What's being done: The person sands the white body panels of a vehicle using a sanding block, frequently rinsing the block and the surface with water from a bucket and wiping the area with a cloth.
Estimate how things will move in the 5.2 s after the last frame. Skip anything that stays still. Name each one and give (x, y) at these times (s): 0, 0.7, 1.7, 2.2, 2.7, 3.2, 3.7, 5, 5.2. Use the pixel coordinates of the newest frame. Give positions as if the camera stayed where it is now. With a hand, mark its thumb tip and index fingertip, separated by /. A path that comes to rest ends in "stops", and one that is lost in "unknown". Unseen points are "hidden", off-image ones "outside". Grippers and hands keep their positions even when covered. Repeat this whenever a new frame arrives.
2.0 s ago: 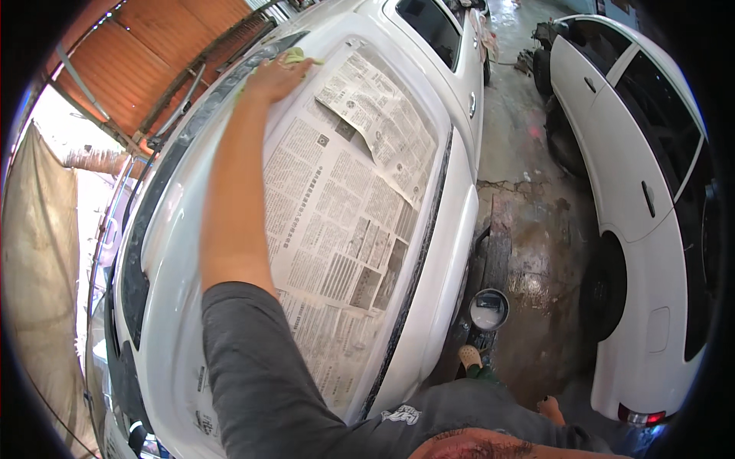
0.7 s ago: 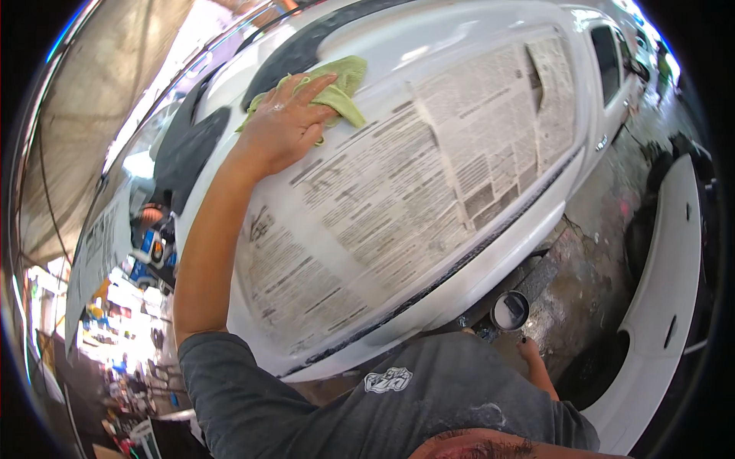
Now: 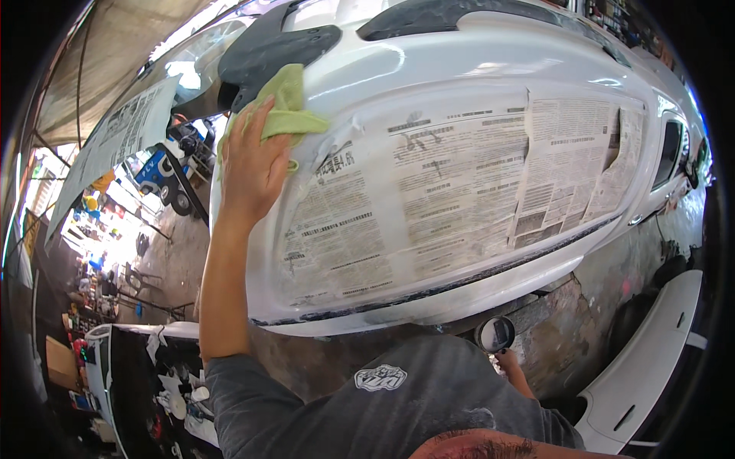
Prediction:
green cloth: (281, 106) (235, 169) (310, 94) (253, 231) (427, 282) (485, 351) (518, 330) hidden hidden
dark sanding block with sandpaper: (501, 351) (504, 336) (493, 342) (497, 334) (478, 310) (498, 324) (512, 334) (480, 284) (477, 294)
left hand: (279, 156)/(286, 142) (257, 184)/(234, 177) (317, 133)/(311, 110) (272, 245)/(254, 241) (428, 301)/(423, 286) (464, 334)/(468, 322) (469, 317)/(473, 307) (459, 281)/(458, 275) (456, 287)/(456, 275)
right hand: (493, 354)/(497, 354) (499, 338)/(503, 339) (486, 346)/(491, 343) (489, 340)/(495, 334) (471, 309)/(463, 301) (502, 343)/(505, 341) (517, 322)/(514, 324) (513, 273)/(489, 274) (487, 295)/(479, 283)

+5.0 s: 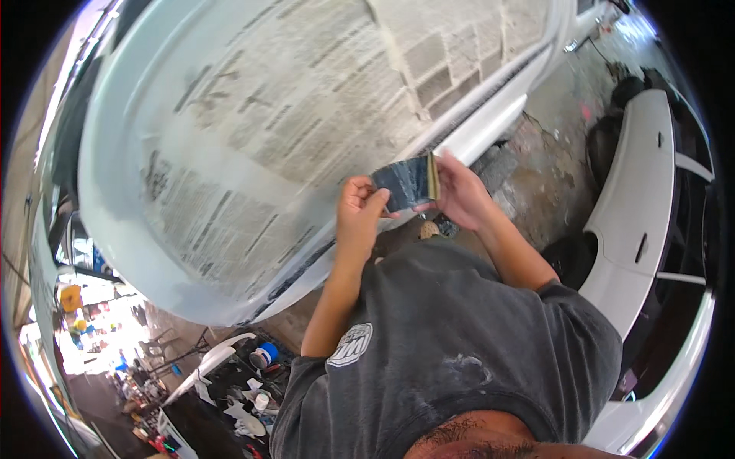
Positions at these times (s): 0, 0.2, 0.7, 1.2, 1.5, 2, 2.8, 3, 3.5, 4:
dark sanding block with sandpaper: (407, 182) (407, 196) (339, 13) (160, 52) (123, 132) (131, 105) (172, 60) (164, 62) (120, 173) (111, 192)
left hand: (381, 190)/(376, 183) (378, 200)/(372, 186) (236, 252)/(227, 239) (142, 280)/(121, 276) (142, 266)/(114, 265) (148, 248)/(104, 255) (149, 249)/(101, 256) (149, 249)/(100, 255) (156, 241)/(103, 252) unknown
right hand: (440, 153)/(411, 166) (418, 193)/(406, 180) (338, 42)/(334, 5) (184, 73)/(155, 43) (156, 146)/(127, 112) (164, 137)/(134, 109) (201, 78)/(180, 50) (171, 108)/(157, 77) (155, 185)/(134, 173) (148, 203)/(125, 193)

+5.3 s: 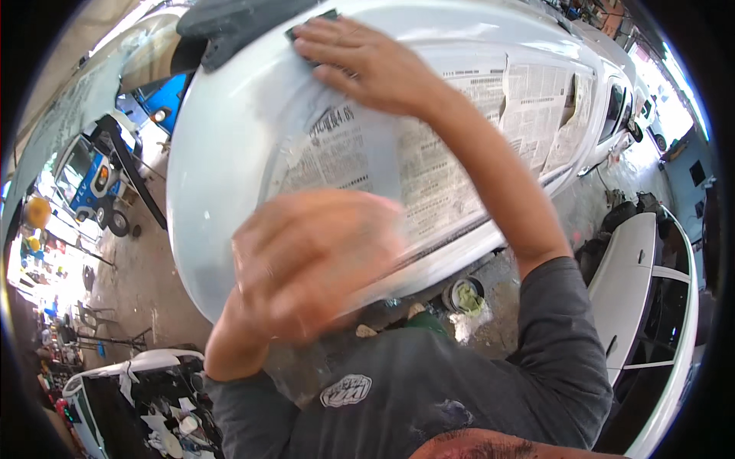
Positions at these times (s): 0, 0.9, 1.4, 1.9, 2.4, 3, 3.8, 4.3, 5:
dark sanding block with sandpaper: (312, 37) (337, 25) (332, 37) (372, 35) (287, 53) (316, 72) (221, 204) (259, 125) (287, 97)
left hand: (365, 254)/(377, 231) (461, 313)/(478, 309) unknown
right hand: (330, 62)/(321, 38) (343, 47)/(333, 19) (350, 57)/(336, 35) (376, 73)/(366, 44) (308, 95)/(289, 57) (345, 131)/(328, 88) (413, 197)/(421, 155) outside outside

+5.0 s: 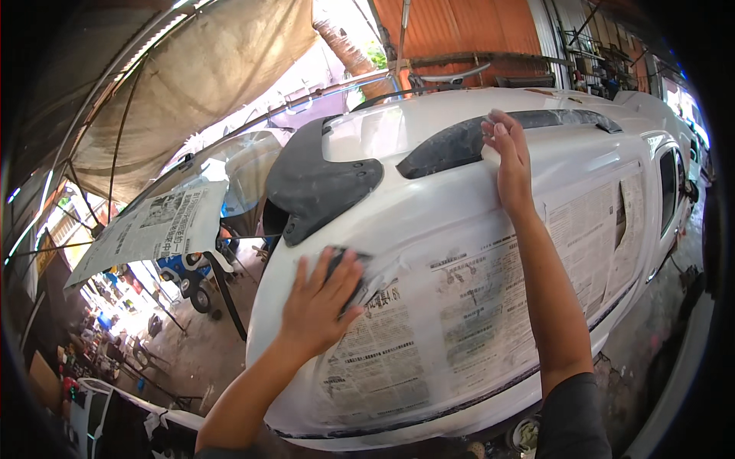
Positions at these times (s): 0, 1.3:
dark sanding block with sandpaper: (347, 275) (486, 431)
left hand: (363, 309)/(357, 264) (476, 437)/(484, 420)
right hand: (497, 127)/(488, 115) (517, 416)/(521, 409)

